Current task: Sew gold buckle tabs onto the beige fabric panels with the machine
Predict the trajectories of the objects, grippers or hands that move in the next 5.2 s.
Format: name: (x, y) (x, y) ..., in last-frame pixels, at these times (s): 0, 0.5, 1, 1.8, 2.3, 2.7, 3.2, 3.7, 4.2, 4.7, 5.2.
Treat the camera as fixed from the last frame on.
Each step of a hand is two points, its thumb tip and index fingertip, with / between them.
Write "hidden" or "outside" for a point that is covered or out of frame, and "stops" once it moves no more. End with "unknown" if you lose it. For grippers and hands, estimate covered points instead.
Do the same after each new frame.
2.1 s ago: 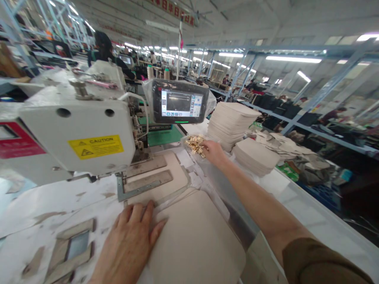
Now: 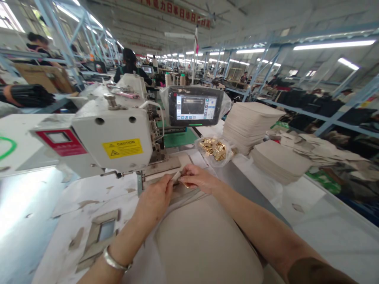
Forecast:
gold buckle: (186, 183) (185, 180) (179, 176) (180, 168) (179, 166) (185, 169) (184, 167) (185, 166) (187, 167) (186, 169) (186, 170)
beige fabric tab: (175, 177) (175, 177) (174, 178) (173, 172) (171, 171) (172, 171) (171, 170) (172, 170) (173, 170) (172, 171) (169, 170)
left hand: (170, 182)/(171, 183) (170, 184)/(168, 184) (171, 186)/(171, 188) (177, 188)/(172, 172) (173, 186)/(166, 173) (172, 186)/(167, 174) (172, 186)/(166, 173) (172, 186)/(166, 173) (172, 186)/(166, 173) (171, 186)/(166, 173) (179, 183)/(178, 171)
right hand: (179, 179)/(184, 175) (180, 174)/(181, 173) (181, 179)/(178, 176) (177, 168)/(184, 171) (176, 168)/(180, 169) (177, 171)/(184, 170) (177, 173)/(185, 170) (175, 167)/(182, 164) (176, 167)/(183, 164) (178, 171)/(183, 168) (181, 169)/(183, 171)

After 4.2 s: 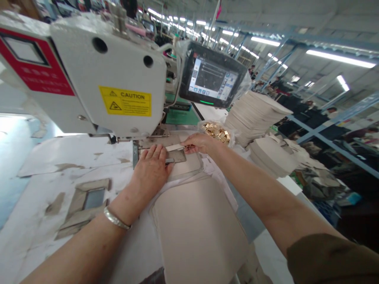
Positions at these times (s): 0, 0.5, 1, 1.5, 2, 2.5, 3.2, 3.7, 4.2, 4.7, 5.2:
beige fabric panel: (175, 156) (175, 156) (175, 156) (175, 156) (168, 155) (138, 159) (143, 153) (169, 151) (171, 151) (183, 148) (245, 165)
beige fabric panel: (198, 226) (198, 226) (198, 226) (198, 226) (198, 226) (198, 226) (198, 226) (198, 226) (198, 226) (198, 226) (218, 227)
gold buckle: (188, 147) (187, 149) (186, 150) (186, 151) (182, 150) (161, 152) (166, 147) (185, 146) (188, 147) (197, 139) hidden
beige fabric tab: (173, 148) (172, 148) (169, 147) (166, 150) (160, 150) (136, 152) (141, 147) (163, 146) (165, 146) (178, 145) hidden
left hand: (170, 163)/(165, 150) (170, 163)/(165, 150) (178, 162)/(178, 150) (161, 165)/(155, 157) (153, 166)/(147, 158) (128, 170)/(117, 166) (132, 167)/(125, 157) (147, 172)/(148, 158) (186, 185)/(182, 177) (192, 196)/(193, 190) (196, 197)/(196, 198)
right hand: (177, 145)/(185, 143) (177, 150)/(184, 148) (180, 148)/(184, 151) (183, 150)/(184, 152) (177, 150)/(181, 151) (157, 151)/(160, 153) (160, 148)/(163, 150) (180, 146)/(182, 148) (182, 147)/(184, 147) (193, 142)/(195, 142) (256, 159)/(257, 161)

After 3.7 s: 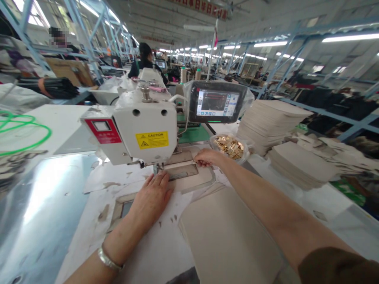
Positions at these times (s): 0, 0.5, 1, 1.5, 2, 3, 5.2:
beige fabric panel: (185, 170) (187, 169) (198, 164) (261, 175) (301, 159) stops
beige fabric panel: (228, 235) (228, 235) (228, 235) (241, 250) (239, 239) (190, 172) (191, 172)
gold buckle: (200, 162) (203, 163) (211, 154) hidden hidden hidden hidden
beige fabric tab: (181, 164) (183, 164) (194, 161) hidden hidden hidden hidden
left hand: (169, 189)/(169, 176) (204, 200)/(199, 193) (211, 211)/(212, 205) (214, 212)/(215, 213) (203, 205)/(205, 194) (198, 214)/(186, 191) (62, 237)/(67, 238)
right hand: (195, 162)/(198, 164) (197, 163)/(199, 163) (207, 157)/(209, 157) (274, 170)/(276, 171) (239, 197)/(237, 197) (202, 157)/(202, 152) (232, 140)/(227, 147)

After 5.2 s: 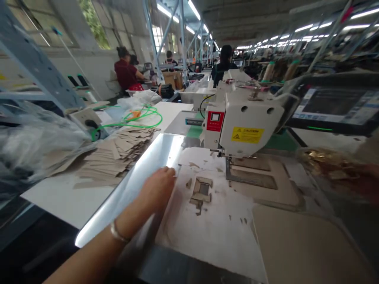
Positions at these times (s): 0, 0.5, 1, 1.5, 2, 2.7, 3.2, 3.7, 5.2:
gold buckle: hidden (286, 178) (288, 178) (275, 180) (275, 176) (269, 169) (278, 174) (276, 171) (279, 175)
beige fabric tab: hidden hidden (223, 170) (271, 178) (271, 176) (259, 169) stops
right hand: (344, 157)/(328, 165) (290, 171)/(288, 172) (284, 177)/(284, 177) (281, 187)/(268, 175) (274, 176)/(276, 182) (264, 168)/(266, 171) (268, 171)/(277, 177) (270, 170)/(277, 173) (266, 171)/(276, 172)

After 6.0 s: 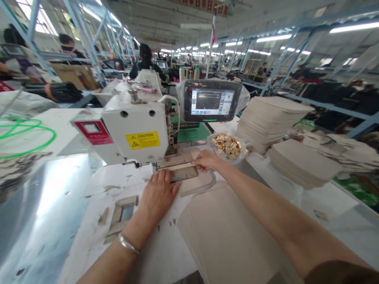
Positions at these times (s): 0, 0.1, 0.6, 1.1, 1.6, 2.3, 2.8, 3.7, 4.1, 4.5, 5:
beige fabric panel: (184, 173) (184, 173) (181, 172) (161, 178) (148, 176) (178, 170) (183, 168) (352, 223) (300, 158) stops
beige fabric panel: (232, 237) (232, 237) (232, 237) (232, 237) (232, 237) (232, 237) (232, 237) (243, 240) (227, 241) (216, 210) (186, 170)
gold buckle: (199, 166) (199, 166) (196, 166) (179, 169) (168, 167) (194, 162) (197, 162) hidden hidden hidden hidden
beige fabric tab: (180, 166) (180, 166) (178, 166) (159, 171) (147, 169) (175, 164) (178, 164) hidden hidden hidden hidden
left hand: (179, 182)/(172, 173) (177, 182)/(170, 173) (174, 183)/(167, 175) (154, 187)/(147, 182) (143, 186)/(137, 179) (178, 196)/(176, 184) (212, 213)/(204, 195) (208, 221)/(215, 226) (203, 236)/(197, 230) (174, 213)/(177, 198) (185, 222)/(182, 198)
right hand: (192, 165)/(196, 165) (193, 165)/(196, 165) (191, 165)/(194, 166) (174, 169)/(177, 170) (162, 169)/(166, 170) (188, 162)/(189, 163) (193, 162)/(194, 162) (339, 188)/(346, 185) (227, 209)/(231, 203) (225, 189)/(223, 188) (195, 157)/(194, 157)

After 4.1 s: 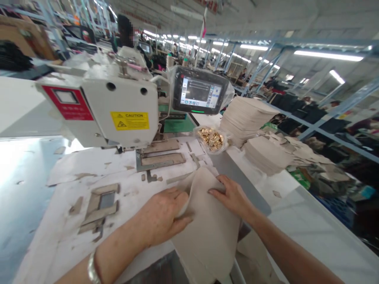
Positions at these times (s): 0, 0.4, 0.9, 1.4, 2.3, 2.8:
beige fabric panel: (207, 221) (199, 195) (170, 159) (170, 159) stops
left hand: (189, 215)/(183, 210) (161, 196)/(164, 184) (171, 205)/(168, 184) (170, 201)/(161, 182) stops
right hand: (210, 192)/(213, 187) (209, 174)/(206, 175) (181, 147)/(180, 147) unknown

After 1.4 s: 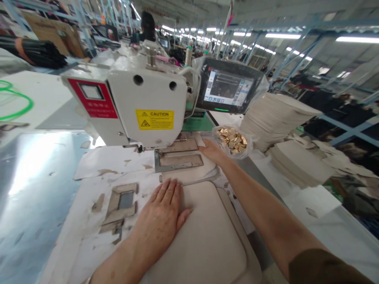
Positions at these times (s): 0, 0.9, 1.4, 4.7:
left hand: (189, 209)/(180, 185) (191, 207)/(178, 184) (191, 207)/(178, 184) (147, 165)/(145, 161)

